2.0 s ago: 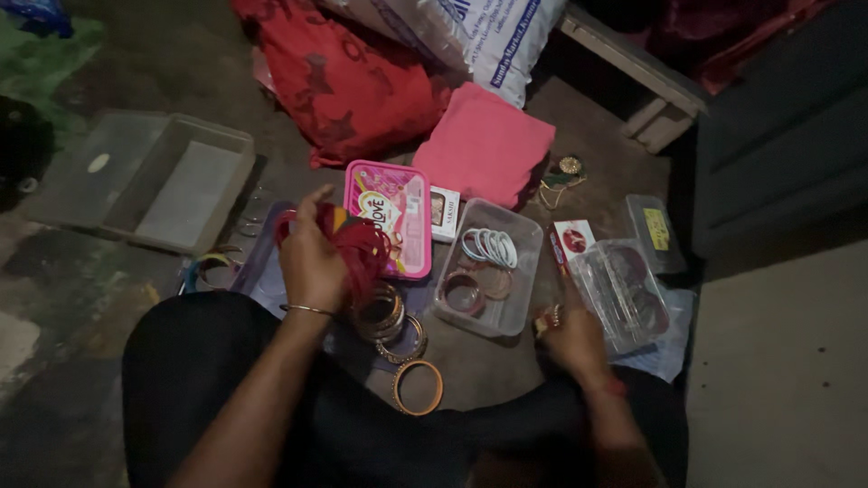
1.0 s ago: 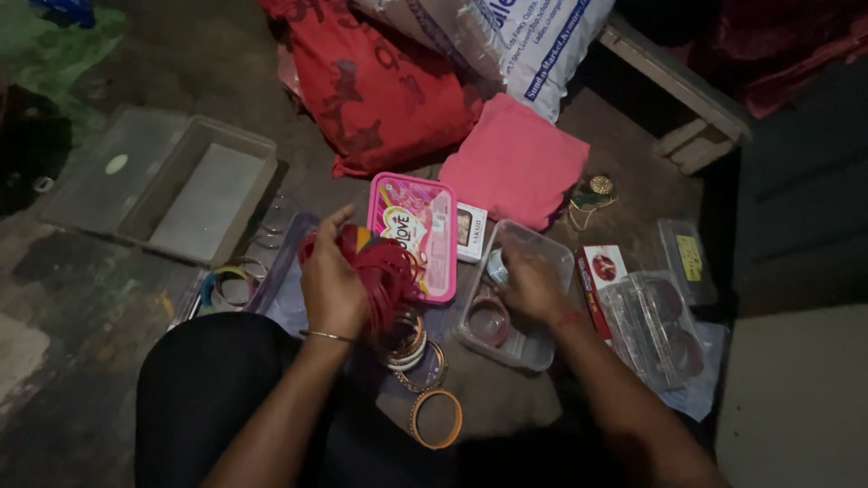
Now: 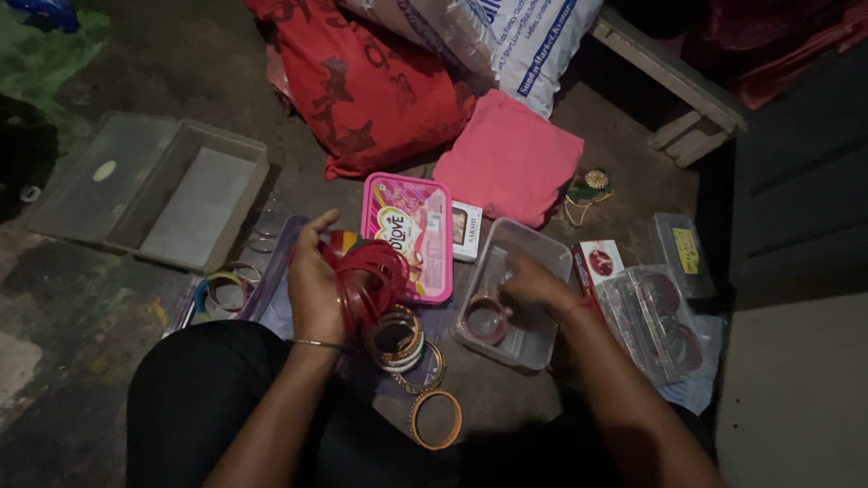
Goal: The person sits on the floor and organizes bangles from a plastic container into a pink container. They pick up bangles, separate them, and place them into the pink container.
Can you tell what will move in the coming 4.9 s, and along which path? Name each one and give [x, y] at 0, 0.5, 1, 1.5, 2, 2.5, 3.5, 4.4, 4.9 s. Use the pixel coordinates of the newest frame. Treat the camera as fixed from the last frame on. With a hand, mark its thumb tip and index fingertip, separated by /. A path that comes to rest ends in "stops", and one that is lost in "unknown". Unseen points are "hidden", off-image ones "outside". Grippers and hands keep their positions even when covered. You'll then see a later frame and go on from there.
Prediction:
red bangle stack: [370, 281] [371, 278] [371, 280] [372, 280] [371, 277] [365, 278] [357, 263] [349, 271] [353, 273]
multicoloured bangle stack: [340, 244] [341, 242] [342, 244] [341, 241] [340, 241] [336, 241] [326, 232] [317, 239] [322, 243]
thin white bangle set: [531, 254] [518, 262] [489, 267] [485, 263] [485, 266] [489, 274] stops
white and gold bangle stack: [397, 340] [397, 340] [397, 340] [397, 340] [397, 340] [397, 340] [391, 336] [497, 273] [538, 261]
thin orange-gold bangles: hidden hidden hidden hidden hidden hidden hidden [519, 265] [546, 246]
left hand: [370, 262]/[333, 216] [372, 264]/[333, 214] [366, 275]/[334, 216] [373, 266]/[335, 217] [368, 263]/[332, 213] [367, 258]/[329, 212] [348, 249]/[315, 201] [344, 254]/[307, 206] [350, 257]/[316, 211]
right hand: [498, 283]/[491, 256] [511, 294]/[485, 252] [508, 285]/[489, 227] [485, 283]/[492, 217] [485, 277]/[483, 231] [499, 272]/[503, 263] [413, 369]/[381, 332] [518, 283]/[529, 236] [546, 254]/[549, 230]

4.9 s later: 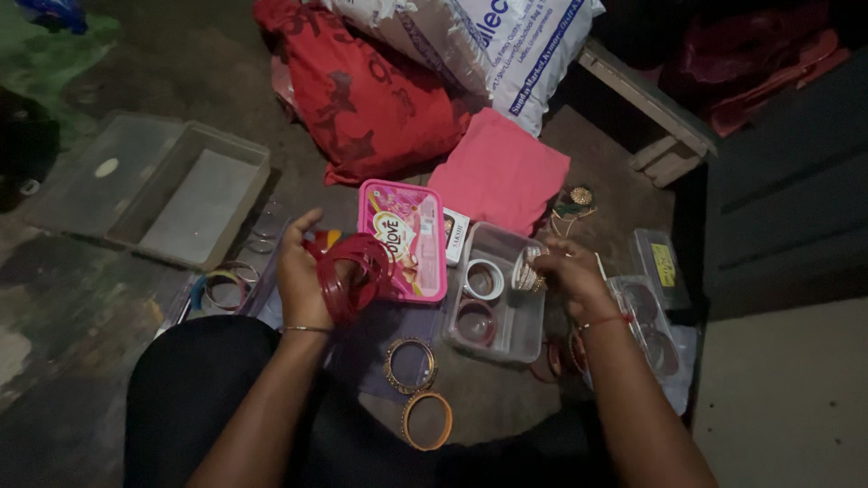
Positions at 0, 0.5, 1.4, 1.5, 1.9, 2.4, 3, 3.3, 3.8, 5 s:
red bangle stack: [354, 274] [354, 274] [354, 274] [354, 273] [357, 273] [356, 276] [355, 274] [358, 272] [358, 273] [414, 334]
multicoloured bangle stack: [324, 244] [326, 241] [325, 241] [326, 240] [328, 240] [328, 246] [325, 243] [330, 239] [330, 238] [396, 277]
white and gold bangle stack: [528, 268] [510, 269] [506, 273] [507, 273] [501, 269] [502, 270] [502, 273] [512, 281] [525, 302] [478, 333]
thin orange-gold bangles: [536, 253] [520, 251] [519, 255] [525, 252] [523, 240] [482, 253] [495, 261] stops
left hand: [351, 258]/[319, 213] [349, 259]/[321, 213] [350, 258]/[318, 214] [350, 259]/[320, 214] [350, 258]/[319, 210] [352, 262]/[319, 216] [350, 263]/[318, 213] [352, 260]/[322, 214] [353, 259]/[321, 212] [398, 307]/[410, 253]
right hand: [536, 262]/[538, 239] [512, 262]/[520, 245] [517, 266]/[525, 240] [517, 262]/[529, 240] [527, 251]/[534, 230] [496, 258]/[491, 234] [505, 286]/[513, 257] [509, 287]/[529, 265] [531, 292]/[544, 273] [492, 325]/[500, 292]

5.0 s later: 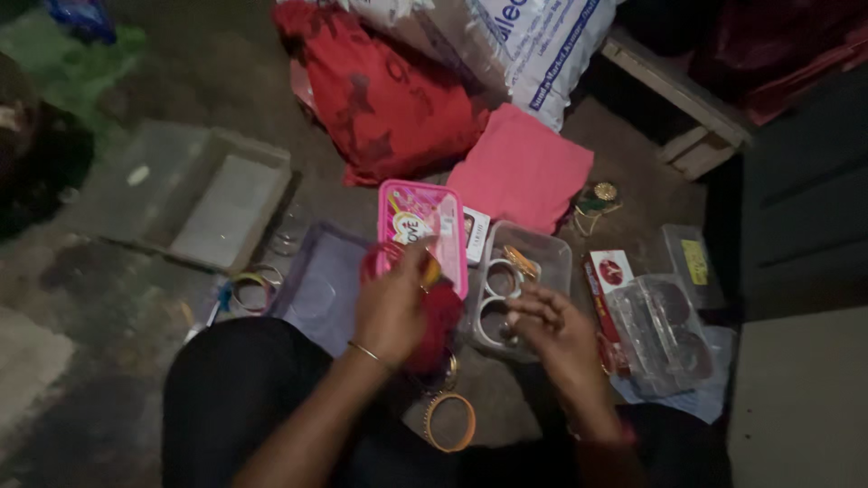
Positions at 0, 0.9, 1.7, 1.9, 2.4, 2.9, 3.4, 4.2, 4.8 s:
red bangle stack: [431, 323] [440, 331] [383, 281] [374, 276] [379, 266] [385, 270] [386, 270] stops
multicoloured bangle stack: [414, 266] [414, 283] [341, 249] [333, 250] [342, 240] [348, 243] [350, 242] stops
ornate gold bangle: [445, 374] [445, 374] [445, 374] [429, 360] [546, 261] [512, 247] [507, 239] [534, 254] [531, 257]
left hand: [415, 296]/[428, 242] [430, 307]/[417, 246] [359, 272]/[326, 219] [364, 258]/[313, 215] [372, 256]/[322, 209] [384, 260]/[330, 211] [382, 264]/[333, 213] stops
right hand: [510, 315]/[519, 281] [545, 283]/[541, 273] [501, 286]/[506, 273] [408, 404]/[421, 388] [544, 278]/[541, 274] [531, 251]/[527, 235] [523, 245]/[519, 223] [533, 253]/[542, 250] [476, 348]/[478, 338]

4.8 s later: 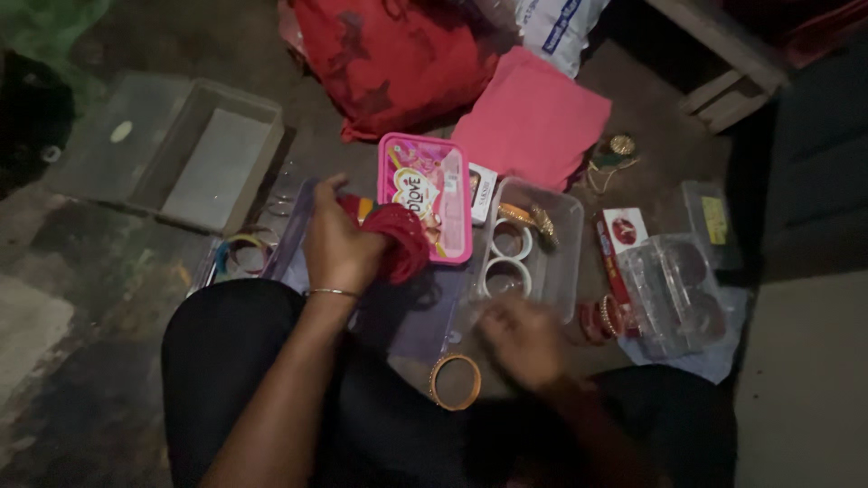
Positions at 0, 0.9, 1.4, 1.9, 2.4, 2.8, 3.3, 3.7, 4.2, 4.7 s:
red bangle stack: [397, 240] [394, 242] [414, 255] [498, 299] [551, 328] [561, 343] [566, 331] [576, 281] [563, 285] [543, 297]
multicoloured bangle stack: [358, 210] [357, 212] [381, 220] [469, 259] [521, 302] [506, 327] [494, 312] [444, 270] stops
wide orange bangle: [454, 381] [560, 256] [539, 258] stops
left hand: [387, 233]/[341, 180] [387, 233]/[340, 175] [396, 244]/[364, 184] [485, 303]/[484, 226] [544, 352]/[522, 270] [532, 357]/[508, 276] [522, 335]/[496, 280] [480, 282]/[447, 241] [473, 283]/[439, 242] [472, 279]/[437, 239]
right hand: [485, 320]/[487, 311] [568, 261]/[568, 251] [543, 256]/[551, 240] [505, 364]/[512, 321] [536, 352]/[568, 297] [544, 367]/[591, 292] [548, 353]/[597, 279] [558, 302]/[608, 230] [547, 282]/[608, 235] [533, 281]/[564, 252]

